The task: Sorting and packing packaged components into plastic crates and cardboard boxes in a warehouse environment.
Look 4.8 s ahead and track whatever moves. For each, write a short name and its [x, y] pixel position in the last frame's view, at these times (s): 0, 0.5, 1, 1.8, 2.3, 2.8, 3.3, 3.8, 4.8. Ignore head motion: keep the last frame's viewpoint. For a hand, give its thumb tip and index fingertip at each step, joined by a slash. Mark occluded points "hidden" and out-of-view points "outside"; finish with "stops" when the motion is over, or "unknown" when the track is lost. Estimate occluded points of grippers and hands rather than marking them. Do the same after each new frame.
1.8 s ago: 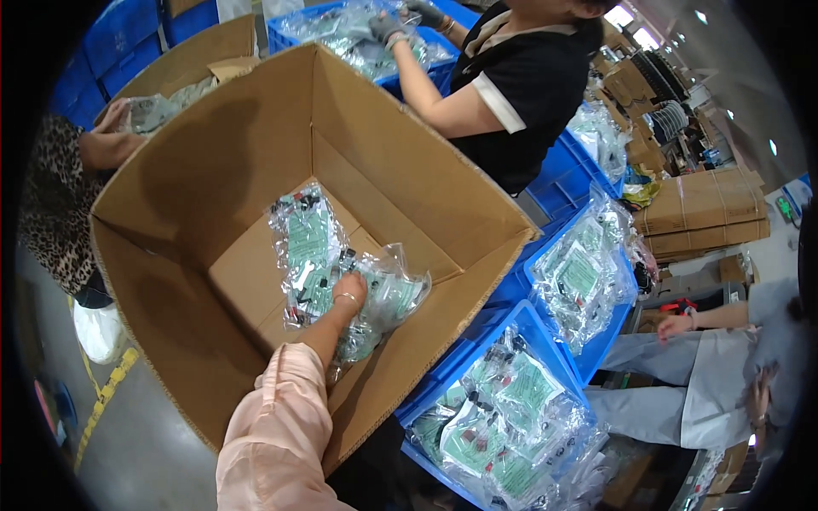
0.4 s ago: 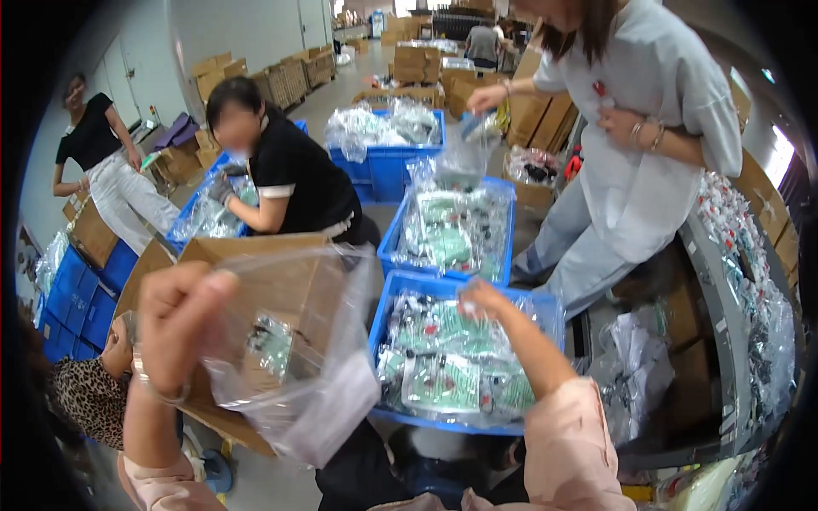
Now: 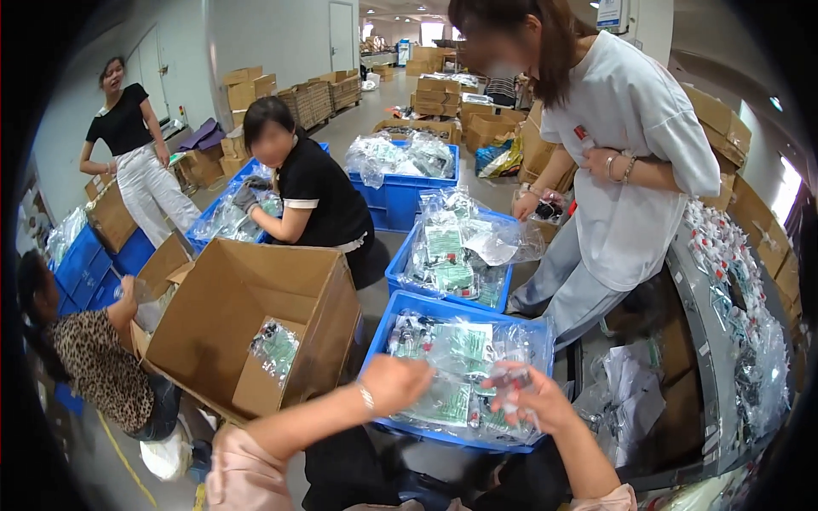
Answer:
clear parts bag with green leaflet: [463, 362] [484, 383] [493, 386] [520, 389] [513, 377] [486, 377] stops
clear parts bag with green leaflet: hidden hidden hidden hidden hidden hidden [325, 374] [351, 384] [248, 297]
small metal hex key: [509, 381] [484, 439] [515, 441] [542, 505] [576, 417] [493, 315] [464, 379] [455, 387] [430, 413]
left hand: [431, 376]/[416, 379] [473, 434]/[462, 439] [453, 398]/[441, 409] [534, 355]/[519, 362] [573, 378]/[568, 381] [434, 406]/[435, 397] [300, 362]/[295, 367] [360, 361]/[350, 360] [244, 254]/[241, 253]
right hand: [508, 397]/[498, 370] [465, 429]/[457, 426] [503, 442]/[499, 419] [537, 486]/[540, 469] [573, 401]/[574, 369] [479, 314]/[495, 298] [469, 382]/[465, 370] [472, 446]/[473, 452] [420, 407]/[413, 389]

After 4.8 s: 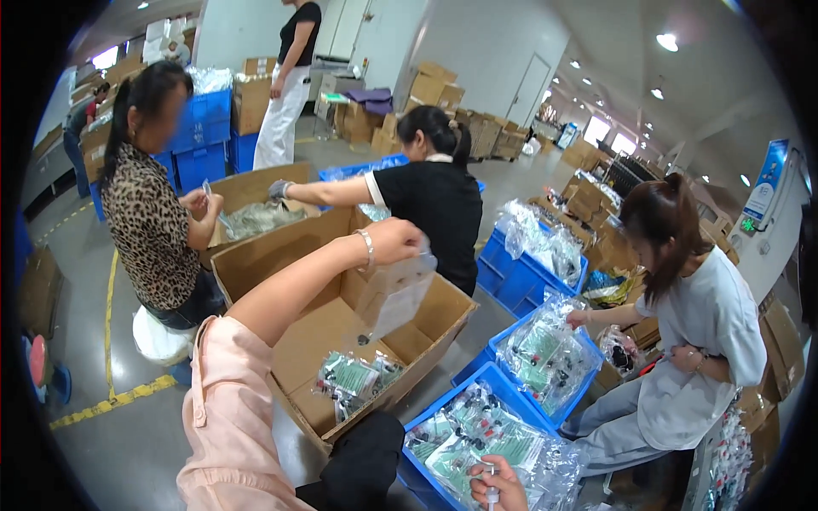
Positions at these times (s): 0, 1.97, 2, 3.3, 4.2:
clear parts bag with green leaflet: [394, 294] [513, 482] [504, 484] [525, 479] [492, 489]
small metal hex key: [491, 485] outside outside hidden hidden
left hand: [414, 253]/[409, 249] [498, 506]/[497, 506] [498, 499]/[499, 500] outside [357, 413]/[350, 411]
right hand: [487, 477]/[488, 459] outside outside outside outside/[435, 510]

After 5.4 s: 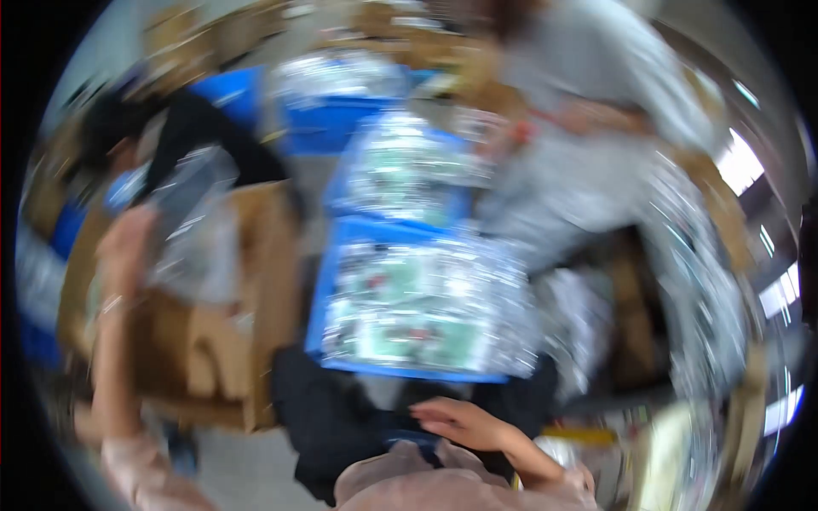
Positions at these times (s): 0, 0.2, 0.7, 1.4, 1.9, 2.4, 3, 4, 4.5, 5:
clear parts bag with green leaflet: [194, 227] [226, 227] [334, 230] [446, 347] [449, 327] [456, 333] stops
clear parts bag with green leaflet: [259, 319] [259, 319] [259, 319] [259, 319] [259, 319] [259, 319] [278, 345] [204, 268] [250, 231] [341, 175]
small metal hex key: hidden hidden [699, 416] [556, 425] [507, 334] hidden hidden hidden hidden hidden
right hand: [429, 428]/[418, 408] [493, 441]/[482, 419] [697, 418]/[703, 414] [572, 443]/[562, 423] [514, 340]/[506, 330] [383, 483]/[371, 495] [255, 355]/[260, 370] [487, 451]/[481, 469] [695, 431]/[696, 421] [702, 454]/[711, 444]

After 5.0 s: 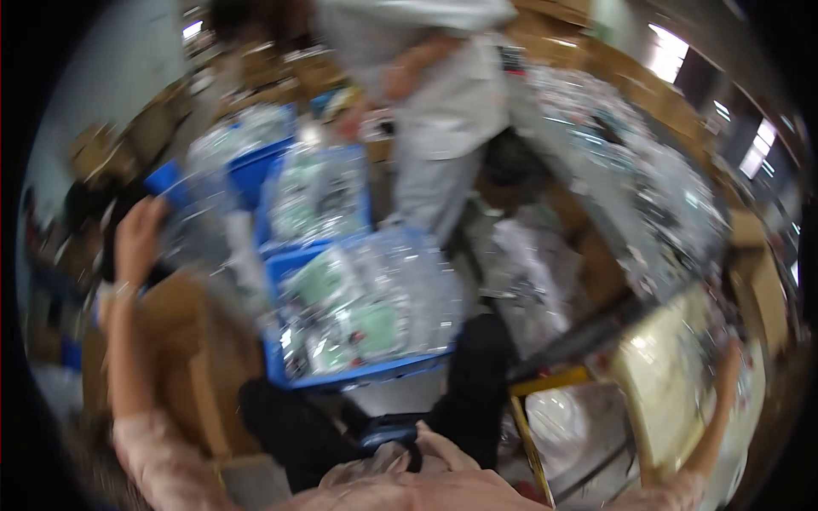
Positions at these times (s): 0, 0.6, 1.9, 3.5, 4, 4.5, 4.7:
large open cardboard box: [185, 370] [185, 370] [176, 420] [155, 458] hidden outside outside
clear parts bag with green leaflet: [211, 236] [366, 329] [376, 317] stops
left hand: [148, 215]/[152, 217] [324, 347]/[321, 344] [265, 460]/[258, 463] unknown
right hand: [719, 348]/[725, 333] [384, 369]/[387, 374] [255, 457]/[230, 452] [247, 428]/[235, 387] outside/[264, 508] [330, 422]/[316, 417] [349, 396]/[337, 383]

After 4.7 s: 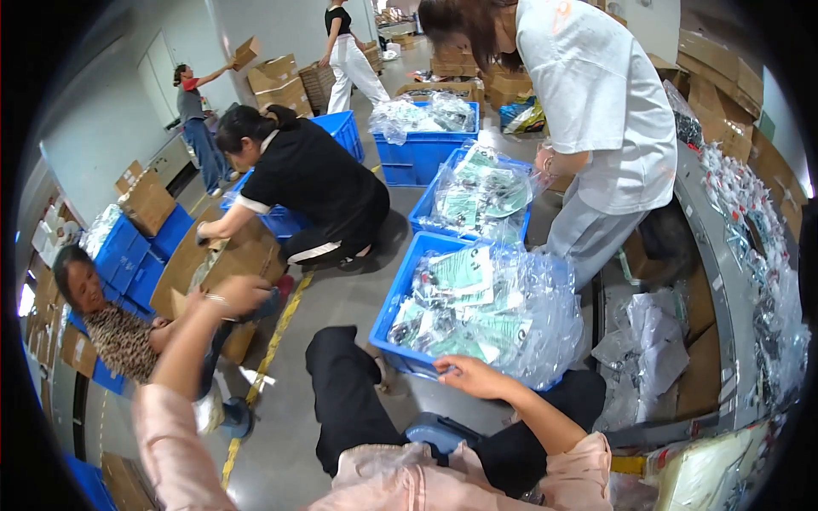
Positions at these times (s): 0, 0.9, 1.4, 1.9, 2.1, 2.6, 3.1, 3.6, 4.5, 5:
blue plastic crate of bagged parts: [470, 310] [458, 315] [460, 309] [466, 333] [464, 342] [474, 345] stops
clear parts bag with green leaflet: hidden [445, 205] [445, 205] [445, 205] [445, 205] [445, 205] [461, 174] [414, 180] [445, 311] [470, 315]
left hand: [265, 297]/[264, 292] [391, 312]/[389, 314] [389, 316]/[380, 315] [391, 338]/[381, 336] [392, 343]/[381, 349] [416, 225]/[423, 215] [439, 146]/[435, 149] [430, 120]/[418, 125] [411, 255]/[394, 263] [434, 259]/[421, 277]
right hand: [440, 382]/[436, 366] [459, 269]/[465, 249] [445, 392]/[445, 367] [467, 402]/[466, 399] [460, 413]/[460, 411] [446, 432]/[447, 422] [437, 429]/[444, 417] [442, 395]/[443, 378] unknown

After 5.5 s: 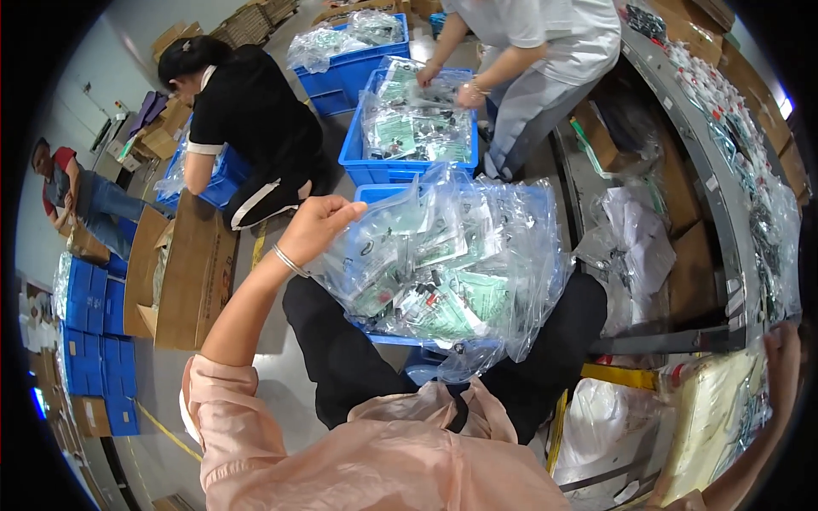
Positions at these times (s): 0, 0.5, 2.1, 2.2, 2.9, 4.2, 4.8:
clear parts bag with green leaflet: [371, 255] [371, 271] [386, 313] [389, 313] [391, 290] [430, 312] [413, 324]
small metal hex key: [650, 374] [482, 315] hidden hidden hidden hidden hidden
left hand: [351, 214]/[346, 230] [359, 259]/[350, 265] [347, 275]/[337, 285] [348, 276]/[337, 286] [356, 277]/[347, 287] [360, 193]/[368, 196] [393, 312]/[382, 301]
right hand: [764, 328]/[768, 311] [486, 273]/[489, 265] [406, 327]/[403, 324] [409, 330]/[406, 327] [384, 320]/[387, 317] [489, 265]/[483, 264] [431, 329]/[444, 306]

